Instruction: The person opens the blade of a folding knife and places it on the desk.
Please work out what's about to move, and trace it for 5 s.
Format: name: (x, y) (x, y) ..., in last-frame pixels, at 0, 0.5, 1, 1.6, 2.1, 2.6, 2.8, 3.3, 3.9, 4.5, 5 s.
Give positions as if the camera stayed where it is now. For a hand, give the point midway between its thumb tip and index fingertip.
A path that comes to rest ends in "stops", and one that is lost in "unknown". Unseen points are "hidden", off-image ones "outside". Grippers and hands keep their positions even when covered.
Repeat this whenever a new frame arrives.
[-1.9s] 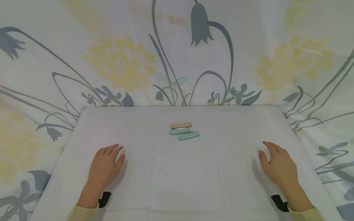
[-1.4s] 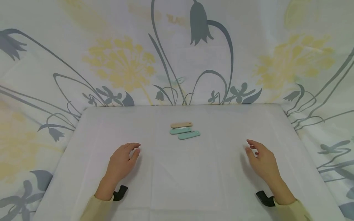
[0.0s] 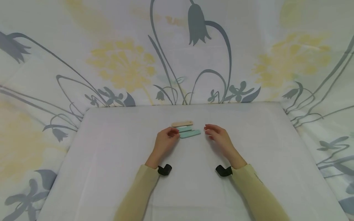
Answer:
mint green folding knife: (190, 134) (190, 134) (190, 135) (189, 138) (189, 139) (187, 141) (187, 141) (186, 146) (187, 154) stops
left hand: (180, 133) (182, 134) (183, 136) (183, 137) (183, 137) (182, 138) (182, 139) (181, 144) (183, 152) stops
right hand: (208, 128) (202, 129) (201, 134) (199, 137) (198, 138) (197, 139) (197, 140) (196, 146) (191, 150) (188, 154) (189, 150)

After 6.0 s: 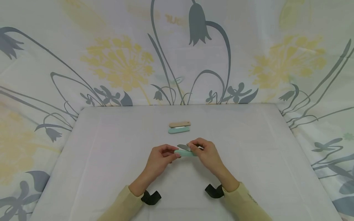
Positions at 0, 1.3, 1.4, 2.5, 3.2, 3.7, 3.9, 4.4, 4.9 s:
left hand: (180, 152) (183, 155) (183, 156) (178, 152) (175, 150) (174, 152) (175, 154) (176, 155) (172, 151)
right hand: (189, 145) (182, 151) (182, 151) (199, 139) (206, 138) (209, 137) (210, 136) (211, 134) (209, 137)

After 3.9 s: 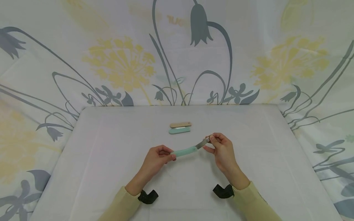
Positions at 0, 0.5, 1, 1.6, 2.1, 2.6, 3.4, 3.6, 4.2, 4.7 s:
left hand: (176, 154) (177, 155) (172, 151) (171, 147) (172, 149) (172, 149) (170, 139) (171, 135) stops
right hand: (211, 136) (211, 134) (210, 138) (207, 145) (206, 149) (206, 149) (204, 137) (202, 133) (194, 129) (192, 131)

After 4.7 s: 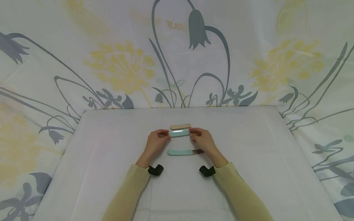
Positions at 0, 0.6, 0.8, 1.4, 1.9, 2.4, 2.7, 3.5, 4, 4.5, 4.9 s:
mint green folding knife: (179, 133) (180, 134) (181, 135) (183, 140) (184, 146) (185, 152) (183, 154) (183, 153) (185, 152) stops
left hand: (171, 134) (173, 135) (174, 136) (177, 140) (179, 145) (181, 150) (182, 152) (183, 152) (182, 152) stops
right hand: (191, 132) (190, 132) (191, 132) (194, 139) (194, 146) (190, 147) (186, 151) (185, 149) (187, 146) (190, 142) (185, 140)

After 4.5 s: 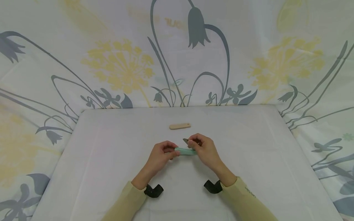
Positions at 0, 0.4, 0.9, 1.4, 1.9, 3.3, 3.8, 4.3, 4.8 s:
mint green folding knife: (185, 152) (186, 151) (187, 152) (185, 151) (182, 148) (182, 146) (179, 143) (179, 145) (179, 146)
left hand: (180, 150) (180, 150) (183, 150) (178, 147) (176, 145) (175, 149) (171, 142) stops
right hand: (189, 141) (185, 140) (186, 141) (195, 135) (203, 134) (208, 134) (207, 136) (206, 141) (205, 143)

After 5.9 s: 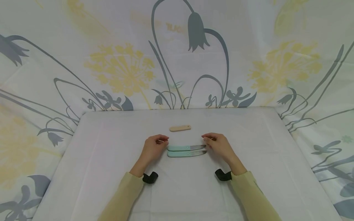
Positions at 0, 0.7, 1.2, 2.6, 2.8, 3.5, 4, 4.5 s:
beige folding knife: (180, 128) (180, 128) (180, 128) (181, 129) (182, 130) (183, 138) (184, 146) (184, 150)
left hand: (170, 140) (170, 130) (172, 129) (175, 128) (175, 129) (177, 136) (179, 146) (179, 150)
right hand: (205, 138) (200, 128) (193, 126) (192, 127) (192, 128) (194, 136) (196, 144) (195, 148)

